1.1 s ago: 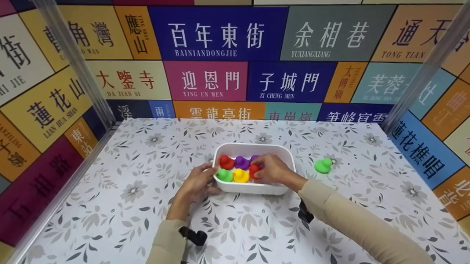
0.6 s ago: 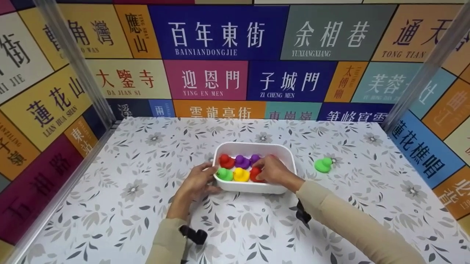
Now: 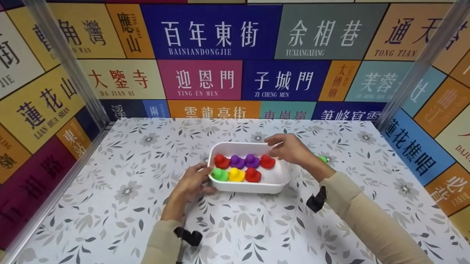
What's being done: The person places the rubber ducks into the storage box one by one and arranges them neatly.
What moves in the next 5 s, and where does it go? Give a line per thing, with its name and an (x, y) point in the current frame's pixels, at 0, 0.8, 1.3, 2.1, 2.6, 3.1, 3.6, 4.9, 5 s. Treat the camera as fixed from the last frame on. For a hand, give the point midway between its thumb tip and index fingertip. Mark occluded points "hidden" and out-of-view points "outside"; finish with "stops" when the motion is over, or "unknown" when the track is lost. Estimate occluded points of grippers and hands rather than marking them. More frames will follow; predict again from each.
green rubber duck: (322, 160) (322, 160) (322, 160) (318, 164) (317, 164) (317, 164) (316, 163) (284, 151) (279, 155)
right hand: (270, 145) (317, 142) (329, 146) (328, 155) (325, 156) (325, 154) (323, 156) (289, 146) (284, 149)

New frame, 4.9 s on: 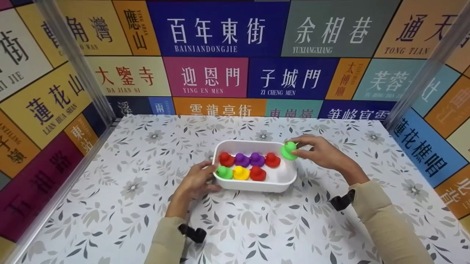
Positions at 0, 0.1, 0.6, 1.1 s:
green rubber duck: (289, 151) (284, 154) (275, 167) (273, 171)
right hand: (294, 145) (290, 148) (278, 161) (276, 166)

